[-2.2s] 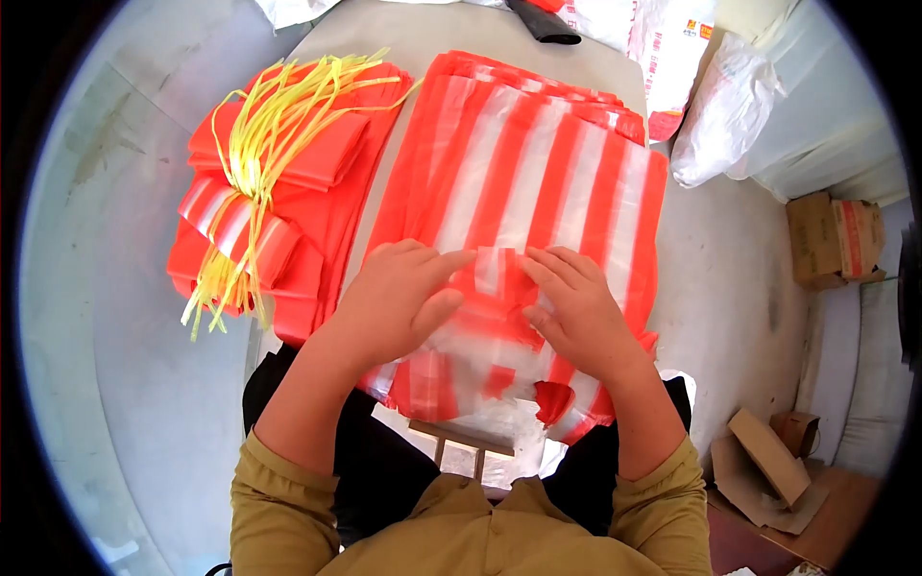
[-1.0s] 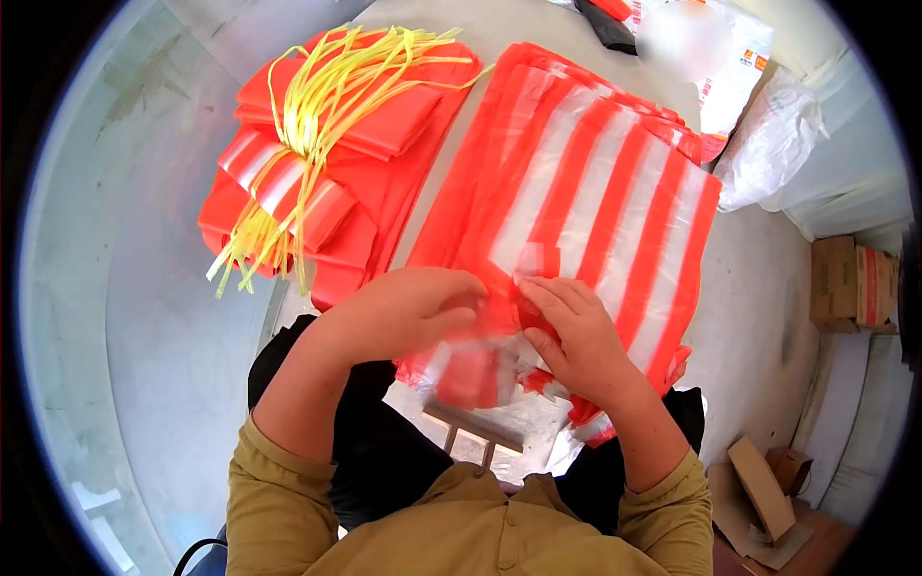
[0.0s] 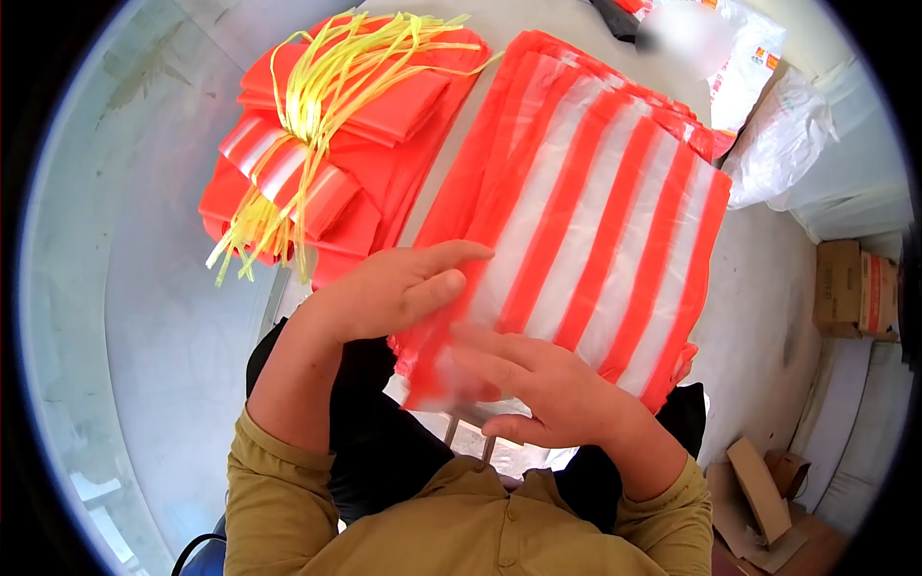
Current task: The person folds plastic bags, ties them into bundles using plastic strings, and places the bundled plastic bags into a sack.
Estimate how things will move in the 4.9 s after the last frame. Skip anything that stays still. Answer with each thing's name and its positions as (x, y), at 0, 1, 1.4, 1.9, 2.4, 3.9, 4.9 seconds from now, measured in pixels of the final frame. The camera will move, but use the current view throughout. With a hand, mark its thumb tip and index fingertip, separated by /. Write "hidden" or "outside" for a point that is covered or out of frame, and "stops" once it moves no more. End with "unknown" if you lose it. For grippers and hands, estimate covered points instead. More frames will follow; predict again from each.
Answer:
red and white striped plastic bag: (591, 238) (595, 234) (597, 230) (596, 242) (608, 241) (613, 237) (616, 240)
left hand: (465, 277)/(483, 256) (455, 300)/(432, 305) (422, 359)/(398, 347) (439, 389)/(406, 375) (496, 257)/(520, 227) (533, 237)/(551, 195) (543, 316)/(570, 279)
right hand: (483, 427)/(455, 357) (537, 320)/(524, 280) (536, 321)/(522, 277) (478, 377)/(461, 335) (467, 430)/(446, 406) (603, 310)/(608, 259) (571, 359)/(572, 348)

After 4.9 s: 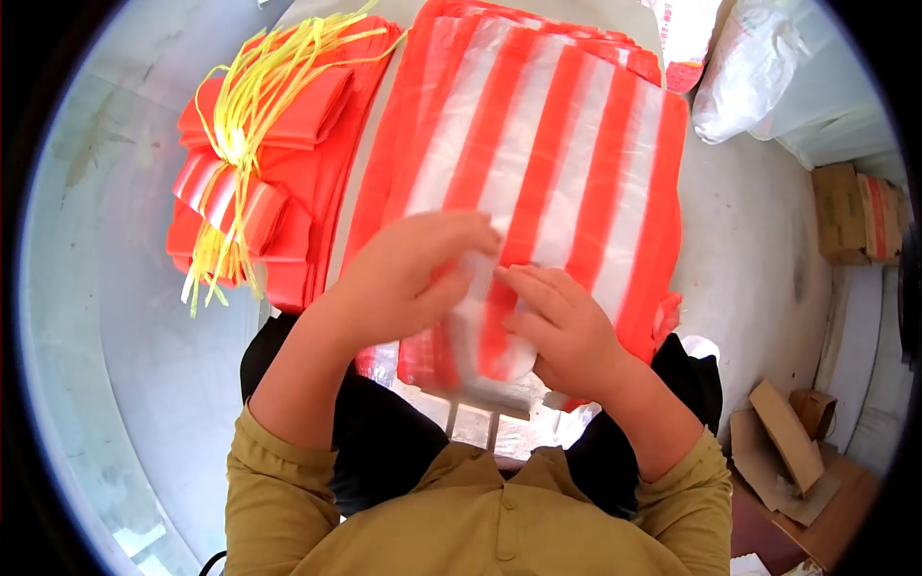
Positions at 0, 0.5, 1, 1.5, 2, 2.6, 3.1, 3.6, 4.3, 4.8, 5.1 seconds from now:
red and white striped plastic bag: (540, 187) (535, 179) (509, 173) (510, 170) (509, 166) (507, 166) (512, 172) (515, 172) (500, 170) (509, 170) (502, 170)
left hand: (466, 289)/(489, 242) (474, 315)/(487, 297) (367, 207)/(383, 189) (365, 202)/(386, 189) (356, 207)/(383, 196) (378, 229)/(397, 204) (384, 268)/(410, 257) (361, 240)/(400, 281) (371, 223)/(425, 264) (378, 230)/(424, 260) (368, 219)/(431, 268)
right hand: (519, 330)/(515, 319) (519, 319)/(531, 290) (518, 318)/(520, 307) (523, 314)/(521, 300) (525, 309)/(525, 295) (525, 307)/(523, 294) (526, 307)/(524, 296) (528, 300)/(527, 279) (449, 325)/(436, 310) (439, 324)/(428, 292) (433, 382)/(405, 330)

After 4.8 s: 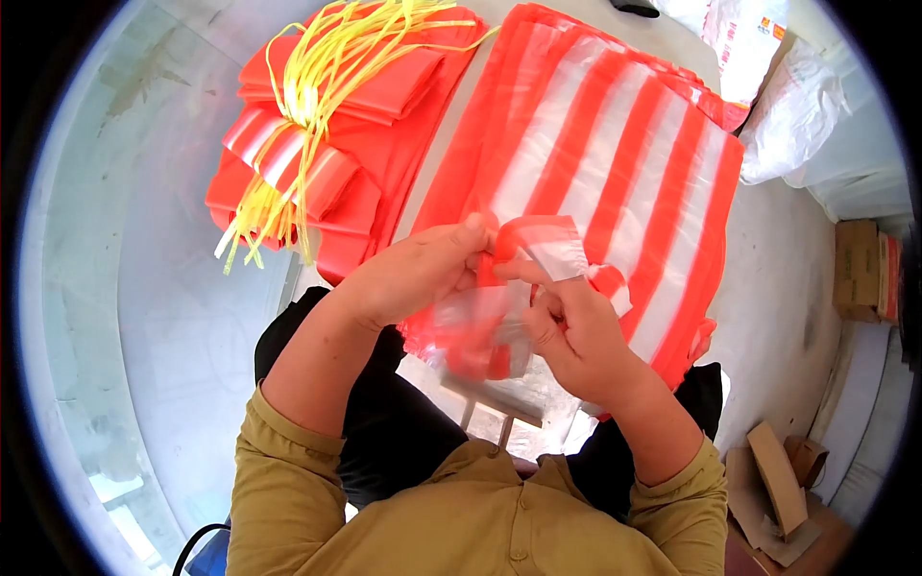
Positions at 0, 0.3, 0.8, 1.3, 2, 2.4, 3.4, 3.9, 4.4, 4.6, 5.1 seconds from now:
red and white striped plastic bag: (605, 183) (604, 182) (609, 182) (604, 193) (608, 190) (600, 200) (621, 197) (610, 196) (615, 191) stops
left hand: (469, 215)/(502, 253) (469, 202)/(514, 261) (494, 288)/(483, 284) (458, 287)/(470, 271) (488, 293)/(509, 263) (452, 348)/(470, 343) (578, 242)/(591, 256) (567, 277)/(579, 267) (559, 267)/(588, 237) (556, 281)/(583, 243) (556, 325)/(566, 313)
right hand: (523, 314)/(512, 283) (508, 370)/(488, 316) (575, 321)/(585, 249) (574, 346)/(574, 318) (603, 297)/(604, 287) (566, 341)/(566, 332) (578, 348)/(572, 335) (582, 330)/(581, 317) (585, 304)/(584, 292) (581, 299)/(582, 287) (585, 293)/(590, 271)

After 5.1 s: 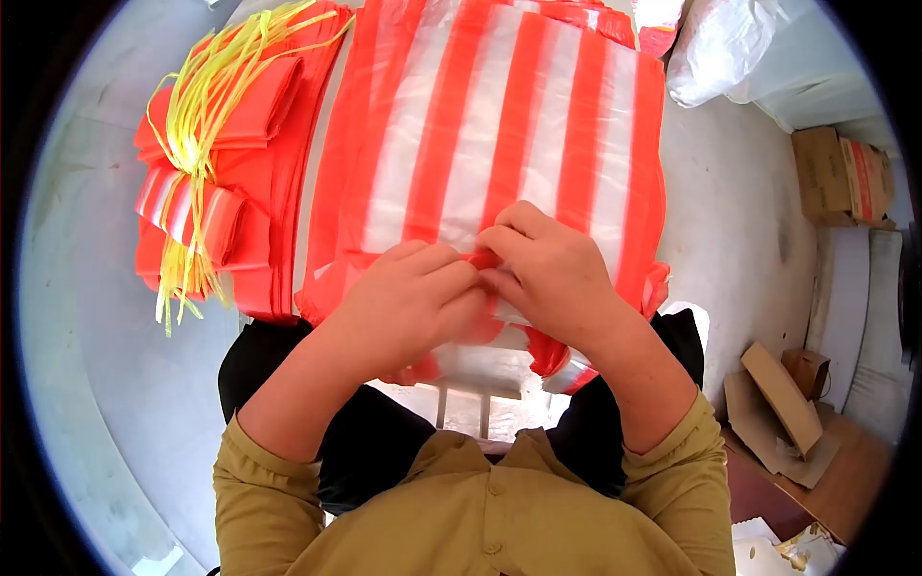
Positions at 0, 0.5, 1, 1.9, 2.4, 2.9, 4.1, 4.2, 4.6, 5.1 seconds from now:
red and white striped plastic bag: (504, 151) (513, 166) (517, 176) (501, 154) (502, 148) (500, 146) (501, 152) (503, 153) (503, 154) (499, 144)
left hand: (465, 317)/(469, 302) (468, 295)/(468, 287) (466, 290)/(467, 283) (466, 314)/(467, 304) (468, 320)/(470, 304) (475, 335)/(468, 289) (466, 281)/(479, 245) (467, 278)/(479, 243) (465, 280)/(479, 258) (453, 296)/(469, 276)
right hand: (493, 271)/(491, 246) (595, 216)/(587, 202) (623, 358)/(640, 310) (570, 315)/(535, 276) (565, 318)/(530, 267) (530, 274)/(513, 236) (520, 285)/(515, 258) (515, 290)/(510, 267) (507, 326)/(493, 291) (514, 310)/(496, 277)

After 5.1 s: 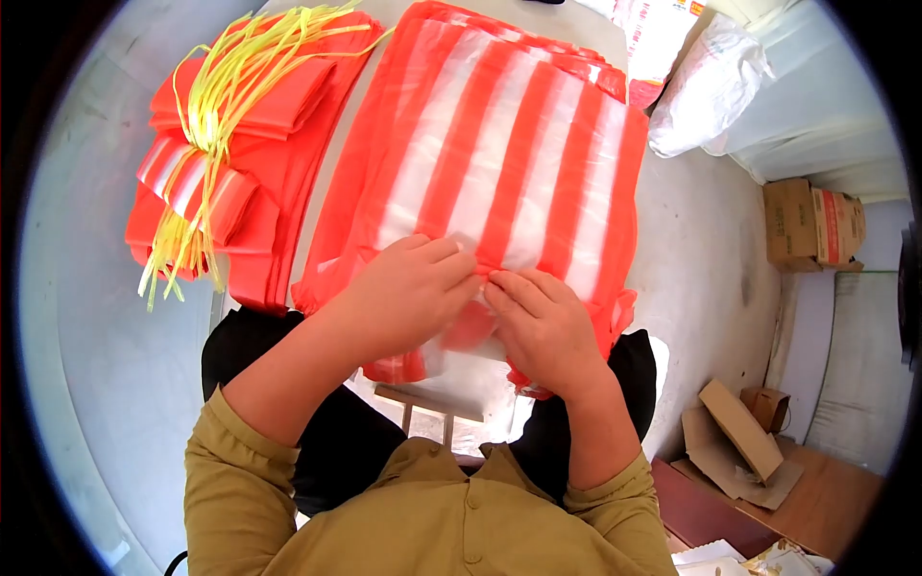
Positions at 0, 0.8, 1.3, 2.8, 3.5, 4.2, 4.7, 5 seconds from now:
red and white striped plastic bag: (507, 173) (513, 171) (495, 193) (515, 183) (508, 180) (519, 173) (522, 191) (513, 189)
left hand: (450, 301)/(467, 283) (445, 292)/(469, 270) (389, 277)/(396, 259) (385, 201)/(369, 215) (365, 212)/(355, 206) (364, 233)/(387, 205) (367, 200)/(369, 198) (391, 151)/(383, 150)
right hand: (503, 318)/(492, 287) (515, 313)/(502, 278) (521, 316)/(508, 297) (589, 283)/(581, 272) (574, 293)/(580, 268) (591, 297)/(585, 267) (616, 284)/(608, 273) (612, 233)/(606, 236)

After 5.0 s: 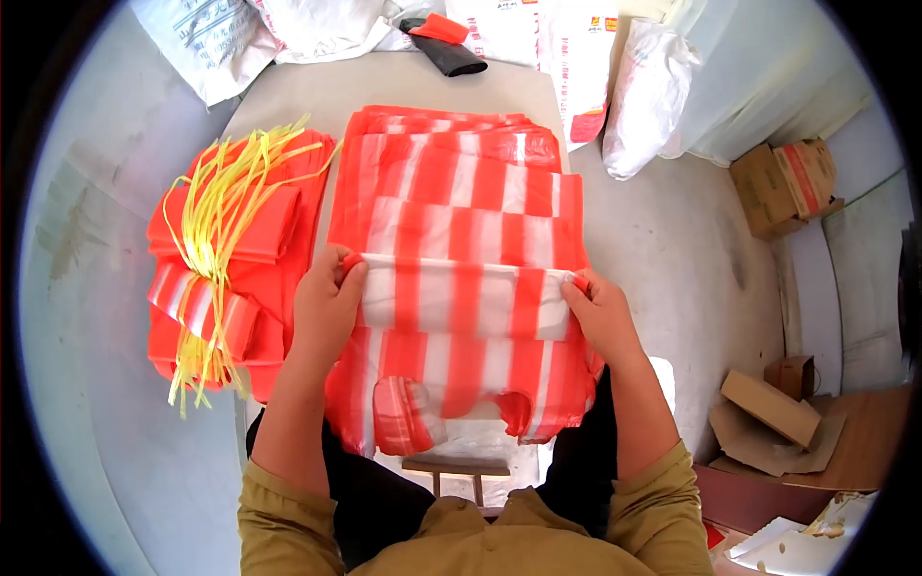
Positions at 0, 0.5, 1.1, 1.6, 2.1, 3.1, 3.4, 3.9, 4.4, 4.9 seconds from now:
left hand: (360, 267)/(355, 266) (370, 265)/(357, 252) (425, 312)/(427, 262) (399, 326)/(416, 268) (363, 318)/(387, 274) (367, 293)/(361, 274) (361, 282)/(352, 282) (360, 274)/(349, 268) (342, 272)/(346, 269) (352, 300)/(352, 294)
right hand: (565, 286)/(563, 288) (557, 285)/(565, 261) (513, 321)/(520, 270) (525, 327)/(515, 279) (564, 321)/(536, 282) (584, 260)/(574, 259) (566, 266)/(580, 234) (559, 262)/(565, 237) (587, 260)/(585, 244) (587, 266)/(578, 248)

